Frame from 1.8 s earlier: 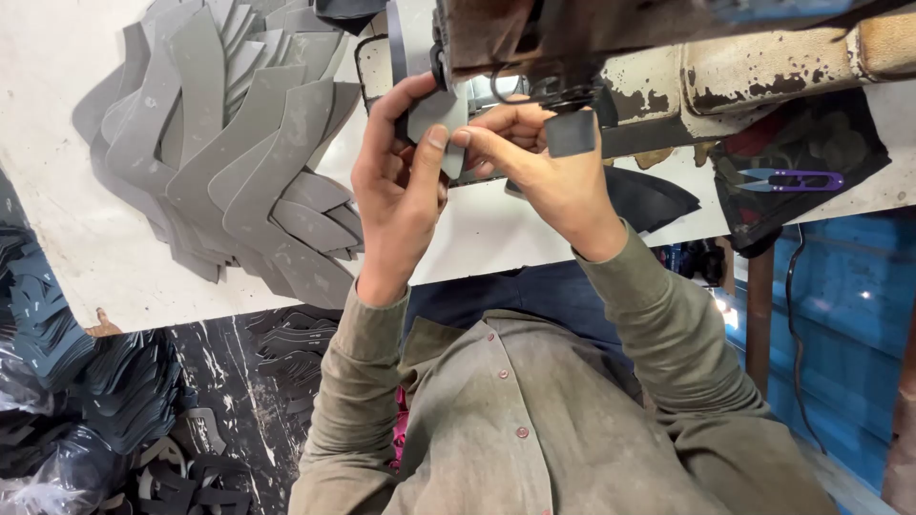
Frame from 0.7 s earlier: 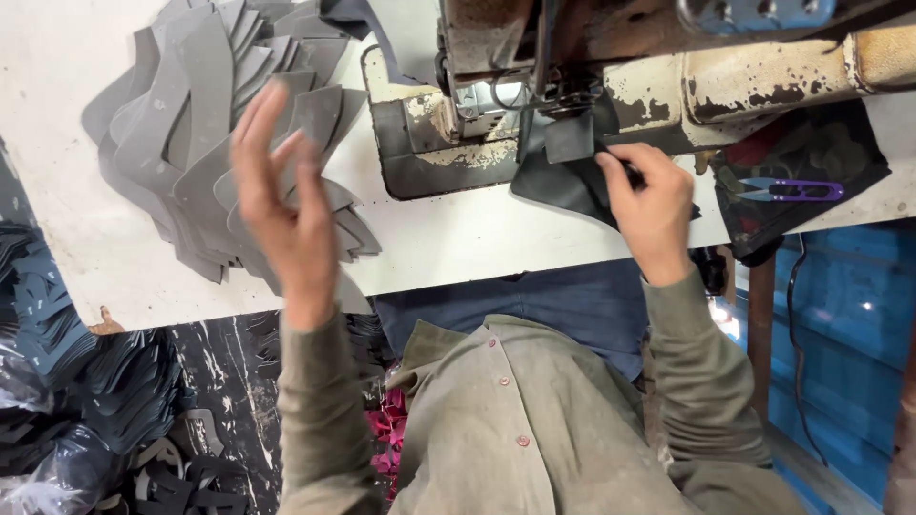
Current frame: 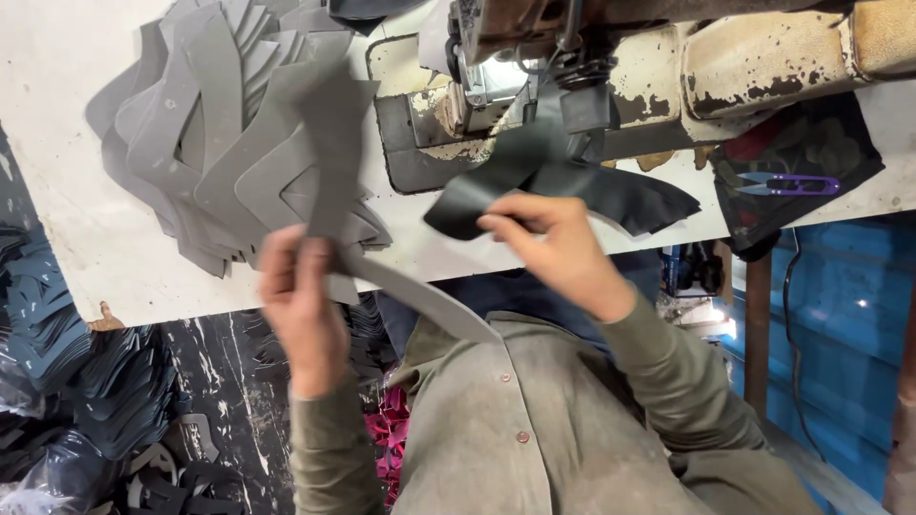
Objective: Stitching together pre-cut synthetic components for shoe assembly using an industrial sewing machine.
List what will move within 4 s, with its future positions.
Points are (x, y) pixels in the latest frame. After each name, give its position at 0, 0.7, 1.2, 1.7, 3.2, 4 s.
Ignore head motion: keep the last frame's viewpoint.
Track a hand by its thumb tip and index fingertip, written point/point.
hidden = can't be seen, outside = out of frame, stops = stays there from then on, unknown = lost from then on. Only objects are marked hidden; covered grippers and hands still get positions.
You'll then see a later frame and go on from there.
gray V-shaped synthetic piece: (332, 229) (458, 266) (435, 224) (433, 218) (340, 220) (340, 220)
black curved synthetic piece: (479, 193) (438, 272) hidden hidden (424, 192) (424, 192)
purple thread snips: (789, 185) (789, 185) (789, 185) (789, 185) (789, 185) (768, 192)
left hand: (308, 239)/(310, 231) (439, 179)/(458, 137) (456, 143)/(455, 104) (457, 104)/(446, 77) (410, 86)/(391, 33) unknown
right hand: (489, 226)/(484, 221) (496, 302)/(494, 294) (446, 278)/(445, 271) (461, 249)/(456, 240) outside (780, 192)/(784, 191)

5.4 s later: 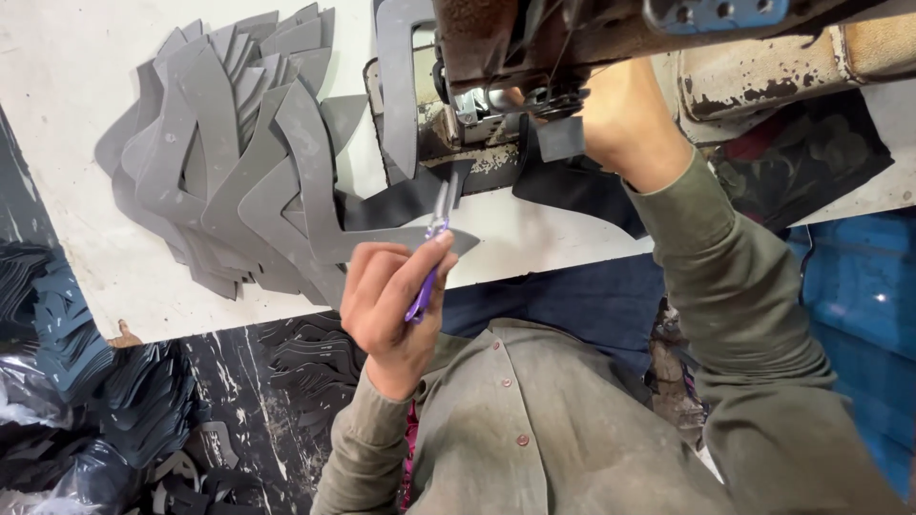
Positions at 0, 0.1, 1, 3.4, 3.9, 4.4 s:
purple thread snips: (434, 246) (444, 243) (524, 170) hidden (481, 264) (481, 264)
small metal bobbin cover: hidden hidden (625, 164) (633, 217) stops
left hand: (455, 255)/(440, 233) (472, 252)/(460, 228) (535, 172)/(524, 150) (523, 281)/(513, 244) outside/(875, 506) (794, 457)/(821, 445)
right hand: (505, 95)/(510, 73) (503, 94)/(505, 68) (622, 152)/(650, 165) unknown

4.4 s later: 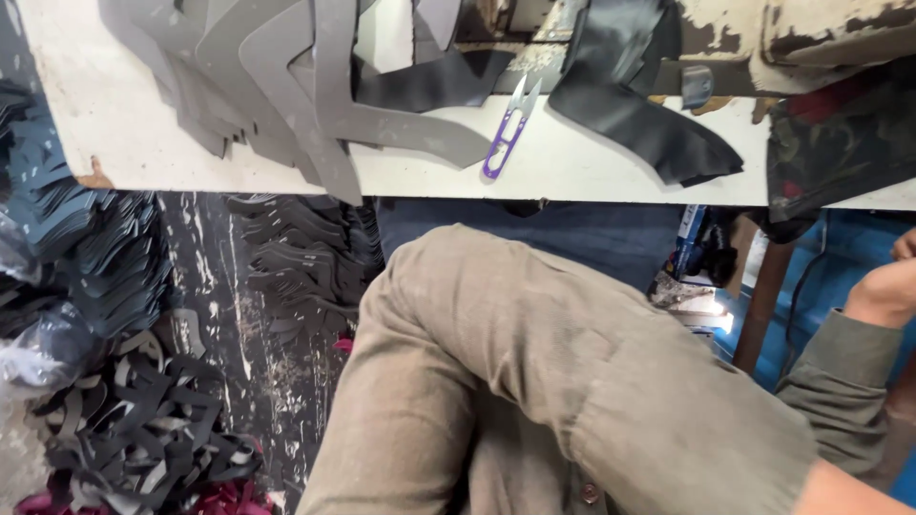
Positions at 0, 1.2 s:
left hand: (814, 358)/(848, 349) (558, 148)/(567, 130)
right hand: (908, 271)/outside outside

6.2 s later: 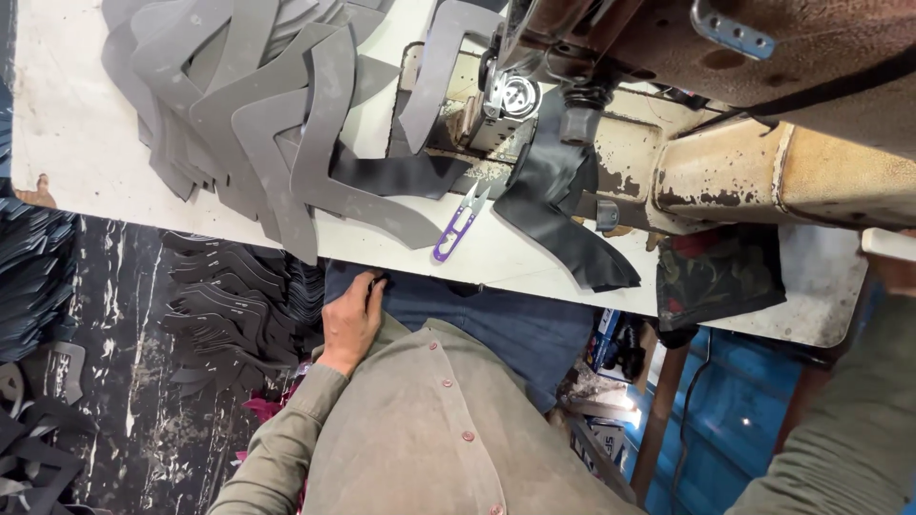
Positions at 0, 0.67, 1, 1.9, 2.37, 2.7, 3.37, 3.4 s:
left hand: (382, 283)/(377, 275) (388, 273)/(383, 266) (390, 270)/(385, 263) (383, 270)/(377, 263) (374, 270)/(370, 262) (369, 269)/(365, 259) stops

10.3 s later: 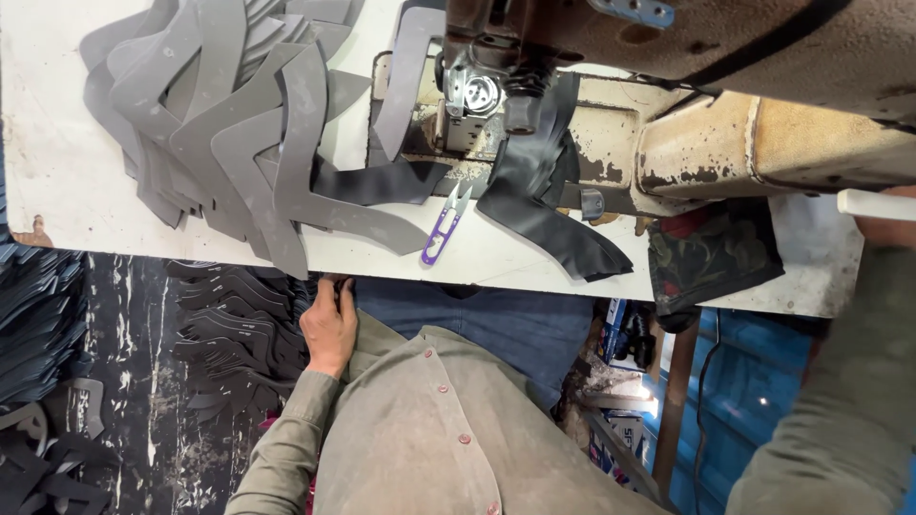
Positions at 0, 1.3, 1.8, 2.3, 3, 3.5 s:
left hand: (348, 284)/(340, 276) (347, 287)/(341, 279) (289, 351)/(300, 353) (225, 335)/(246, 332) (63, 315)/(101, 327) outside

